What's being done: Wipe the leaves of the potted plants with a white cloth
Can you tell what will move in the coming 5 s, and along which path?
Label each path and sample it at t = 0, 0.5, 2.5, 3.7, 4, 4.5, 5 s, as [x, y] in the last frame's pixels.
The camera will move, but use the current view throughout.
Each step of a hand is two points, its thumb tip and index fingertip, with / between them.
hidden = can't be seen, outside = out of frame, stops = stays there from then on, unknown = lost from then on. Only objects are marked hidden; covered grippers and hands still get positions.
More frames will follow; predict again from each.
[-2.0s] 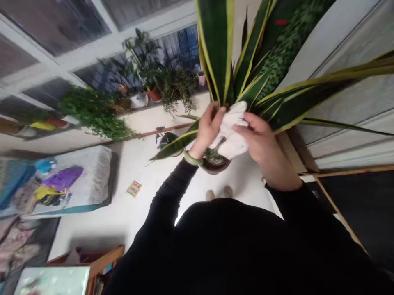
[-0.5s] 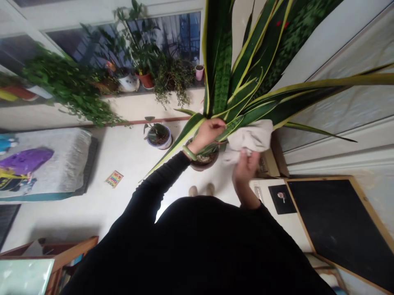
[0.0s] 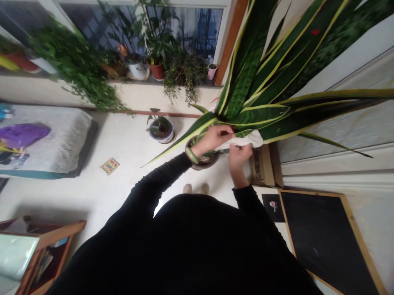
white cloth: [246, 140] [264, 148] [199, 148] [233, 137] [265, 143] [263, 176] [241, 161]
left hand: [235, 135]/[231, 137] [227, 136]/[229, 134] [204, 154]/[204, 150] [241, 151]/[246, 141] [263, 170]/[270, 164] [234, 145]/[231, 136] [216, 142]/[214, 143]
right hand: [231, 141]/[234, 141] [263, 152]/[274, 150] [251, 134]/[241, 134] [250, 140]/[246, 150] [267, 148]/[260, 149] [272, 168]/[267, 158] unknown

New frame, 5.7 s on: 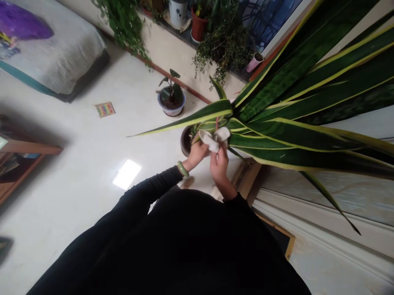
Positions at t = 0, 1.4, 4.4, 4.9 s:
white cloth: [214, 138] [238, 141] [286, 138] [261, 155]
left hand: [212, 135]/[208, 142] [243, 157]/[247, 149] [208, 121]/[217, 119] [231, 113]/[237, 117]
right hand: [214, 150]/[214, 140] [260, 160]/[270, 141] [262, 144]/[298, 136] unknown

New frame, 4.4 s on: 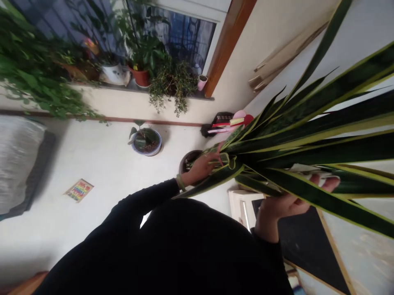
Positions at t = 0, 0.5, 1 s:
white cloth: [311, 174] [306, 200] [300, 228]
left hand: [214, 164]/[220, 158] [223, 143]/[230, 143] [224, 142]/[229, 143]

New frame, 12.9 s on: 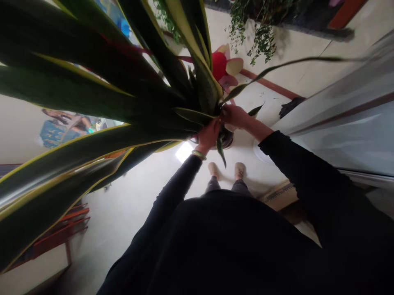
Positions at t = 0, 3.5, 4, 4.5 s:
white cloth: [229, 125] [194, 184] [209, 228] [206, 220]
pink ribbon tie: [222, 113] [191, 206] [223, 262] [203, 266]
left hand: [216, 124]/[219, 121] [188, 152]/[195, 148] [191, 160]/[196, 154] [197, 198]/[204, 189]
right hand: [220, 120]/[222, 116] [207, 184]/[203, 186] [221, 234]/[217, 233] [211, 212]/[213, 210]

